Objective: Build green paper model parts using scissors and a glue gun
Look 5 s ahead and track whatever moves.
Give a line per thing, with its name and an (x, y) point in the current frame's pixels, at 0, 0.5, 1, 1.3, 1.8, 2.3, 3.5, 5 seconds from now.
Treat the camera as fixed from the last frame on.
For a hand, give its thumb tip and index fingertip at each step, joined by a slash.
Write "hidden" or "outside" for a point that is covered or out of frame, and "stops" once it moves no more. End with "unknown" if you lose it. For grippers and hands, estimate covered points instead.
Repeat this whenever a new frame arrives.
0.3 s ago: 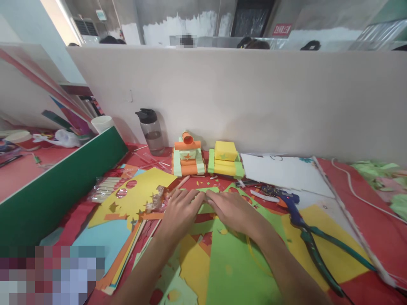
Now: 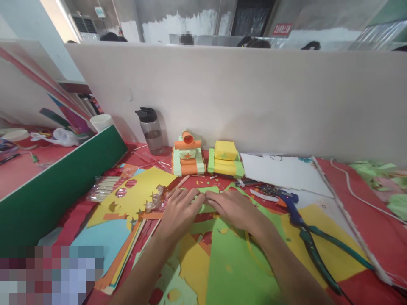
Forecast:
light green pen: hidden hidden (213, 180) (213, 187) stops
left hand: (199, 201)/(202, 200) (208, 215)/(210, 211) (208, 221)/(208, 212) (206, 219)/(206, 212) stops
right hand: (207, 200)/(207, 204) (225, 187)/(216, 184) (203, 181)/(199, 184) (203, 187)/(202, 189) (203, 189)/(203, 192) (203, 191)/(204, 195) (205, 189)/(207, 193) (204, 189)/(204, 192)

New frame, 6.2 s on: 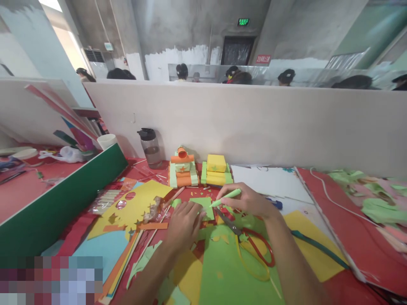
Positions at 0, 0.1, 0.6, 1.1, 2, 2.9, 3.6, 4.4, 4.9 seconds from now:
small light green paper sheet: (203, 207) (203, 207) (203, 207) (203, 207) (203, 207) (200, 208) (206, 195) (209, 157) (204, 153)
light green pen: (226, 197) (225, 199) (218, 202) (219, 201) (210, 235) stops
scissors with yellow and red handles: (244, 239) (244, 239) (244, 239) (244, 239) (244, 239) (244, 239) (244, 239) (245, 237) (243, 211)
left hand: (202, 212)/(202, 214) (202, 212)/(202, 215) (203, 214)/(201, 220) (202, 214)/(200, 219) (192, 202)/(195, 203) (188, 200)/(193, 199) (192, 190)/(196, 189) (200, 168)/(197, 165) (195, 162)/(186, 162)
right hand: (221, 200)/(219, 202) (220, 201)/(218, 203) (212, 206)/(209, 207) (211, 208)/(208, 209) (244, 208)/(231, 206) (245, 235)/(247, 237) (220, 258)/(219, 249) (264, 255)/(244, 229) (237, 224)/(230, 201)

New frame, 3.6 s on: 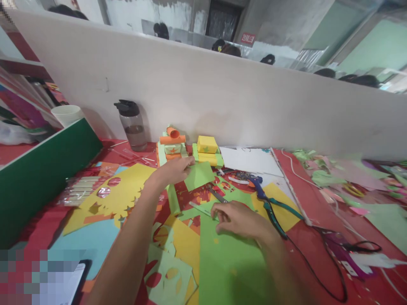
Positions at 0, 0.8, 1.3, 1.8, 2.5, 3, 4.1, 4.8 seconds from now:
small light green paper sheet: (198, 175) (206, 135) (196, 130) (195, 132) (201, 134) stops
scissors with yellow and red handles: (223, 201) (234, 208) (239, 186) (231, 179) (221, 170) stops
left hand: (187, 171)/(191, 170) (198, 147)/(192, 145) (194, 140)/(182, 142) (194, 143)/(192, 143) (198, 144)/(196, 146) (198, 145)/(196, 149) (199, 145)/(194, 151) (200, 146)/(197, 152)
right hand: (217, 228)/(215, 221) (250, 220)/(233, 202) (235, 198)/(225, 179) unknown

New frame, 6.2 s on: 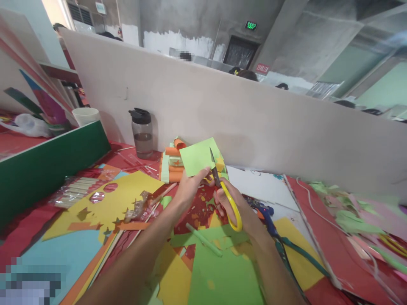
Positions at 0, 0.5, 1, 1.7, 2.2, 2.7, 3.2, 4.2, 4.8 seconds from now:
small light green paper sheet: (200, 158) (199, 158) (199, 157) (202, 158) (207, 152) (208, 153) (208, 153) (216, 157) (215, 159)
left hand: (211, 167)/(209, 170) (211, 166)/(209, 171) (210, 166)/(209, 173) (211, 168)/(210, 174) (207, 163)/(202, 171) (204, 163)/(196, 167) (205, 161)/(197, 166) (203, 164)/(199, 162) (203, 160)/(202, 167)

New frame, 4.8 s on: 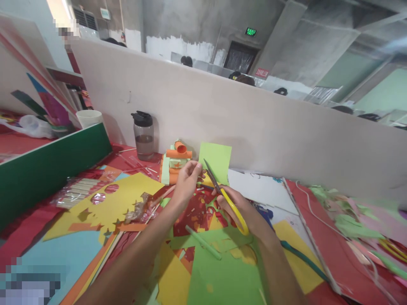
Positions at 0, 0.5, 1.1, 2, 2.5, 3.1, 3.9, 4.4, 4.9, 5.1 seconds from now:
small light green paper sheet: (215, 162) (214, 164) (214, 164) (214, 164) (213, 164) (208, 155) (205, 156) (207, 157) (220, 160) (226, 177)
scissors with yellow and red handles: (225, 196) (224, 198) (224, 198) (224, 197) (224, 197) (227, 195) (224, 194) (227, 195) (246, 201) (256, 222)
left hand: (204, 163)/(202, 170) (204, 162)/(202, 173) (205, 163)/(201, 174) (204, 163)/(202, 173) (205, 163)/(202, 173) (209, 167)/(206, 177) (212, 169)/(212, 179) (213, 171)/(212, 179) (228, 197)/(220, 202) (202, 224)/(200, 209)
right hand: (213, 195)/(212, 195) (213, 199)/(213, 200) (212, 199)/(214, 202) (213, 197)/(214, 200) (213, 196)/(216, 202) (219, 192)/(212, 192) (216, 190)/(210, 191) (216, 193)/(214, 192) (234, 198)/(226, 198) (243, 219)/(234, 216)

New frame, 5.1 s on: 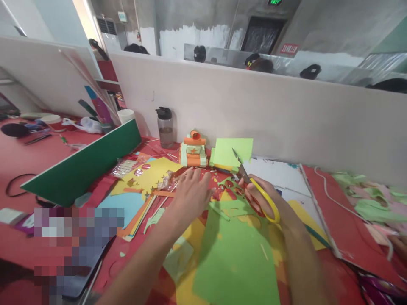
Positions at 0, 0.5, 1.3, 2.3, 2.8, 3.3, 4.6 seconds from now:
small light green paper sheet: (232, 153) (215, 174) (216, 179) (216, 177) (217, 180) (218, 180) (225, 184)
scissors with yellow and red handles: (255, 186) (234, 212) (229, 225) (230, 227) (231, 225) (232, 222) (230, 222)
right hand: (244, 182)/(239, 184) (226, 212)/(220, 209) (218, 227)/(215, 217) (224, 234)/(217, 216) (222, 226)/(219, 217) (222, 223)/(220, 214) (220, 222)/(219, 214)

